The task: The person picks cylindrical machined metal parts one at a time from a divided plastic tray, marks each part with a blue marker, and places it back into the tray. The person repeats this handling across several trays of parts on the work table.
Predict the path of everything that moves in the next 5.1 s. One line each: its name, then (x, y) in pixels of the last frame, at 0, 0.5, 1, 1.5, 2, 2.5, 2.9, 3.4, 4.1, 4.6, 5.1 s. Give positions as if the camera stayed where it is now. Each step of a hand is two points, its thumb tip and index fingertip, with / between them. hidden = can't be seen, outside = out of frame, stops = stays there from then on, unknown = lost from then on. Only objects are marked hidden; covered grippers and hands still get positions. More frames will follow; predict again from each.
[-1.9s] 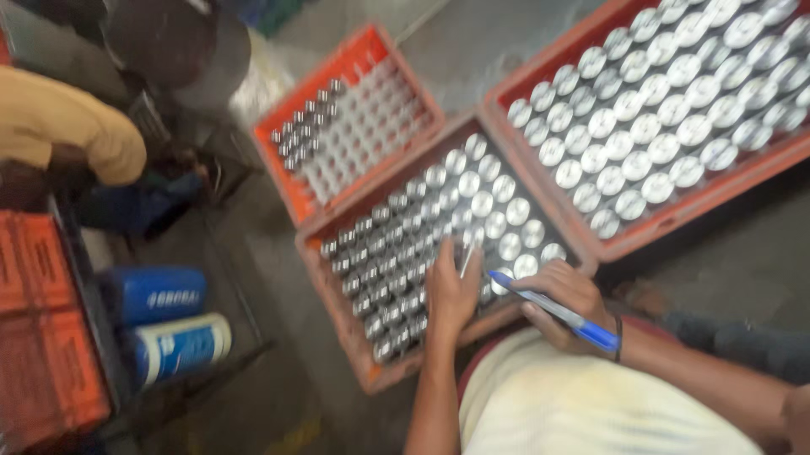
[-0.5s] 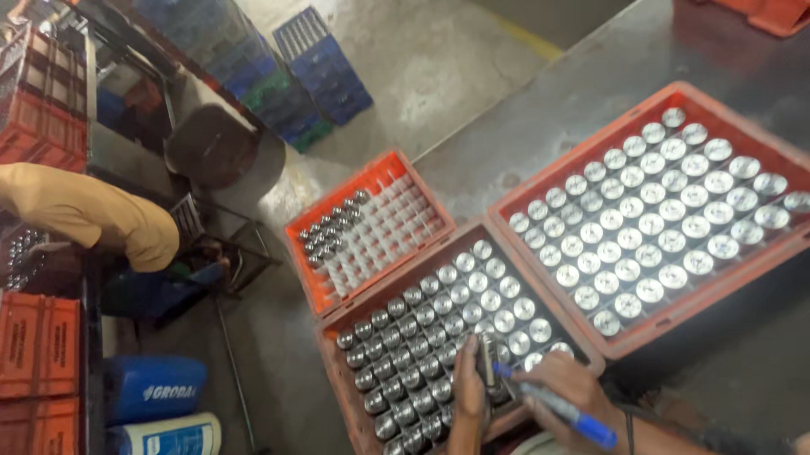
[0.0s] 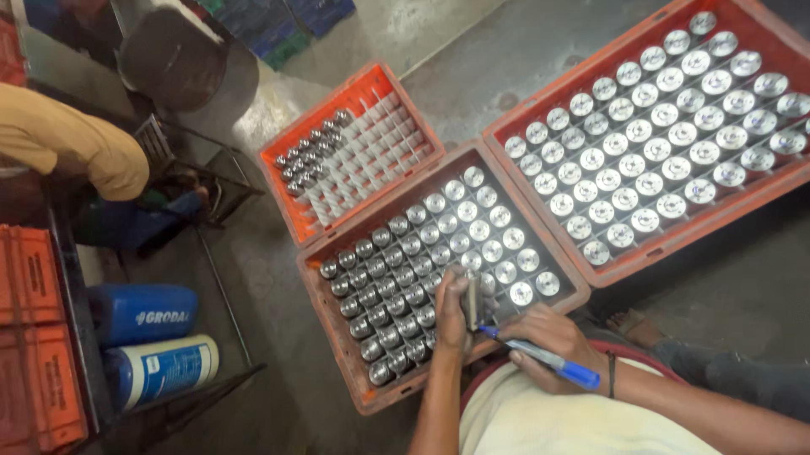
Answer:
blue marker: (540, 356) (636, 305) (533, 300) (543, 356) (554, 367) (564, 346) (529, 358) (536, 379) (532, 381) (524, 391) (530, 369)
metal cylinder part: (475, 301) (493, 303) hidden hidden hidden hidden hidden hidden hidden hidden hidden
metal cylinder part: hidden hidden (465, 317) (469, 314) (472, 314) (489, 326) stops
metal cylinder part: hidden hidden hidden hidden hidden (459, 334) (460, 318) (455, 328) (470, 337) stops
metal cylinder part: hidden hidden hidden hidden hidden hidden hidden hidden (426, 338) (447, 339) (451, 347)
left hand: (464, 279)/(472, 267) (499, 307)/(493, 295) (476, 328)/(460, 306) (443, 300)/(466, 291) (473, 301)/(478, 301) (468, 342)/(444, 329) (446, 307)/(453, 290) (453, 312)/(460, 302) (413, 336)/(417, 311) (444, 326)/(438, 311) (416, 350)/(416, 344)
right hand: (520, 344)/(509, 327) (601, 315)/(620, 274) (513, 318)/(520, 295) (514, 352)/(500, 332) (526, 362)/(512, 341) (535, 339)/(522, 317) (502, 360)/(490, 340) (508, 370)/(495, 351) (504, 373)/(492, 351) (499, 386)/(483, 365) (502, 366)/(488, 343)

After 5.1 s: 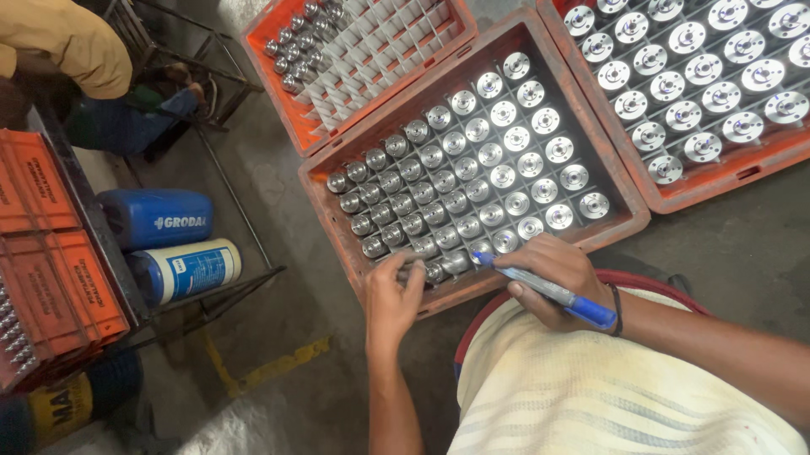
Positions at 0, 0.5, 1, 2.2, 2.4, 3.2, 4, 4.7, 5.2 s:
blue marker: (545, 288) (509, 318) (520, 299) (513, 323) (514, 321) (524, 294) (511, 318) (519, 293) (510, 299)
metal cylinder part: (408, 273) (430, 255) (441, 262) hidden hidden hidden hidden hidden hidden
metal cylinder part: (373, 246) (373, 246) (373, 246) (373, 246) (373, 246) (379, 246) (438, 267) (404, 255) (381, 247)
metal cylinder part: (394, 235) (394, 235) (394, 235) (394, 235) (394, 235) (394, 235) (394, 235) (399, 235) (445, 253)
left hand: (421, 261)/(421, 255) (413, 243)/(427, 225) (431, 247)/(433, 225) (411, 247)/(442, 235) (433, 253)/(430, 239) (397, 252)/(366, 240) (434, 248)/(431, 230) (415, 241)/(388, 231) (423, 235)/(443, 223)
right hand: (514, 283)/(500, 259) (485, 310)/(471, 292) (490, 302)/(476, 283) (485, 318)/(468, 301) (488, 318)/(472, 299) (498, 293)/(484, 273) (486, 310)/(472, 293) (492, 292)/(477, 272) (484, 299)/(468, 281)

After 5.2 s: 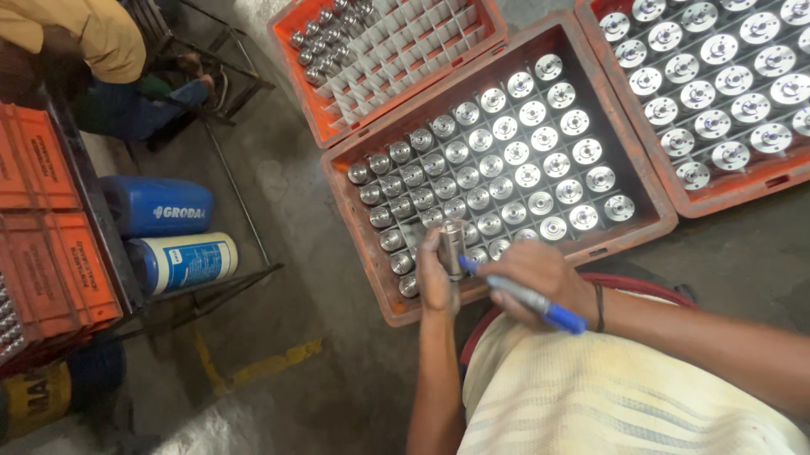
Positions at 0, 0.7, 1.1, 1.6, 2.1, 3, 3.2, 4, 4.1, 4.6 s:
blue marker: (523, 296) (537, 287) (547, 279) (543, 291) (548, 281) (547, 296) (549, 292) (576, 272) (562, 291) (561, 298)
metal cylinder part: (453, 250) (405, 240) (407, 236) (411, 230) stops
metal cylinder part: (432, 219) (432, 219) (418, 227) (460, 245) (426, 232) (429, 222) stops
metal cylinder part: (454, 209) (454, 209) (454, 209) (454, 209) (454, 209) (466, 238) (467, 241) hidden hidden hidden
metal cylinder part: (477, 200) (477, 200) (477, 200) (477, 200) (477, 200) hidden hidden (457, 205) (456, 206) (489, 230)
left hand: (430, 232)/(450, 222) (414, 242)/(397, 226) (433, 227)/(412, 211) (441, 227)/(455, 217) (435, 233)/(415, 218) (446, 214)/(472, 209) (466, 225)/(465, 213) (468, 210)/(452, 193) (436, 205)/(445, 184) (485, 212)/(483, 200)
right hand: (495, 295)/(481, 275) (507, 285)/(496, 262) (514, 278)/(502, 254) (507, 294)/(499, 276) (517, 279)/(507, 255) (513, 295)/(503, 276) (516, 292)/(507, 271) (539, 267)/(534, 245) (533, 280)/(525, 257) (536, 283)/(527, 265)

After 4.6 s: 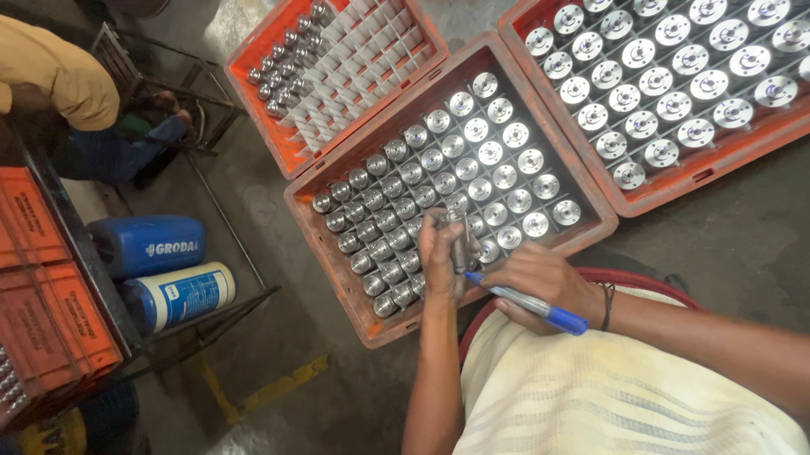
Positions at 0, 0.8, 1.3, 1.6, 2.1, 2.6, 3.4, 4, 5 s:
blue marker: (526, 302) (552, 267) (541, 295) (548, 278) (559, 266) (553, 269) (566, 263) (562, 268) (562, 260)
metal cylinder part: hidden (444, 209) (469, 225) (472, 229) hidden hidden hidden hidden hidden
metal cylinder part: hidden hidden hidden hidden hidden (481, 220) (460, 202) hidden hidden
metal cylinder part: hidden hidden hidden hidden hidden hidden hidden (432, 184) (456, 176)
left hand: (451, 224)/(450, 211) (460, 206)/(436, 200) (446, 203)/(467, 199) (464, 213)/(468, 202) (488, 200)/(454, 187) (467, 199)/(483, 193) (478, 198)/(459, 182) (415, 183)/(424, 163) (465, 185)/(449, 162)
right hand: (502, 290)/(492, 274) (523, 262)/(514, 242) (511, 284)/(501, 265) (519, 276)/(512, 257) (530, 260)/(522, 238) (523, 268)/(514, 248) (535, 255)/(530, 234) stops

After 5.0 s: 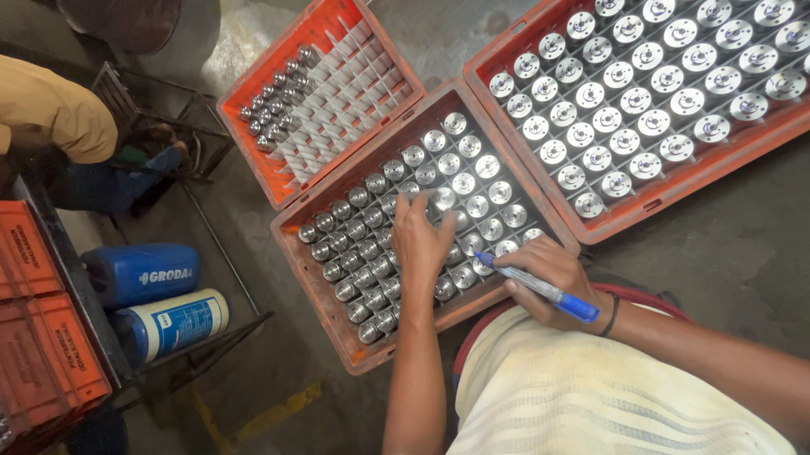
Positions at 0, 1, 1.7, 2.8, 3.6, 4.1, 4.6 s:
blue marker: (537, 286) (521, 274) (519, 241) (507, 261) (494, 272) (502, 258) (502, 243)
metal cylinder part: hidden (453, 233) (416, 183) hidden hidden hidden hidden
metal cylinder part: (413, 155) (413, 155) (413, 155) (434, 210) (418, 164) stops
metal cylinder part: (394, 169) (394, 169) (394, 169) (394, 169) (394, 206) (430, 224) (399, 177)
left hand: (447, 213)/(431, 192) (443, 212)/(449, 205) (432, 177)/(403, 170) (425, 195)/(431, 182) (368, 194)/(393, 186) (432, 207)/(429, 191) (403, 204)/(368, 190)
right hand: (510, 280)/(501, 261) (493, 276)/(484, 257) (491, 241)/(482, 222) (482, 254)/(472, 239) (473, 264)/(459, 247) (474, 260)/(463, 244) (475, 245)/(464, 226)

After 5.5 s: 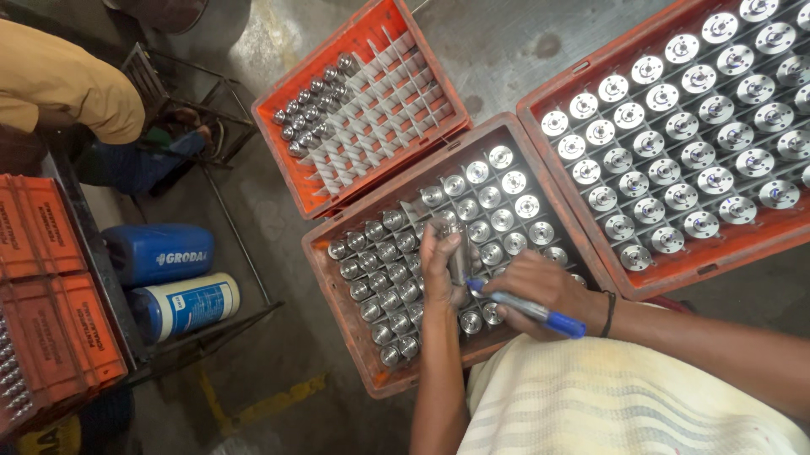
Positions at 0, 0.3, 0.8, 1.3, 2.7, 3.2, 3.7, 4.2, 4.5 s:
blue marker: (526, 308) (526, 292) (531, 285) (525, 302) (531, 297) (536, 284) (541, 282) (528, 295) (527, 302)
metal cylinder part: (456, 253) (417, 224) (411, 206) stops
metal cylinder part: hidden hidden (415, 236) (453, 252) (423, 228) hidden hidden hidden hidden
metal cylinder part: hidden hidden hidden hidden (455, 245) (437, 230) (443, 218) hidden hidden
metal cylinder part: hidden hidden hidden hidden hidden hidden (436, 244) (457, 250) (455, 252)
left hand: (452, 236)/(448, 221) (428, 223)/(423, 222) (431, 239)/(408, 229) (435, 233)/(446, 220) (440, 227)/(453, 210) (447, 232)/(423, 214) (445, 248)/(433, 229) (440, 228)/(454, 221) (452, 233)/(455, 223)
right hand: (502, 297)/(492, 283) (500, 291)/(488, 274) (502, 284)/(493, 264) (495, 301)/(483, 288) (499, 299)/(487, 285) (507, 282)/(497, 263) (507, 281)/(498, 262) (499, 295)/(491, 277) (500, 300)/(489, 283)

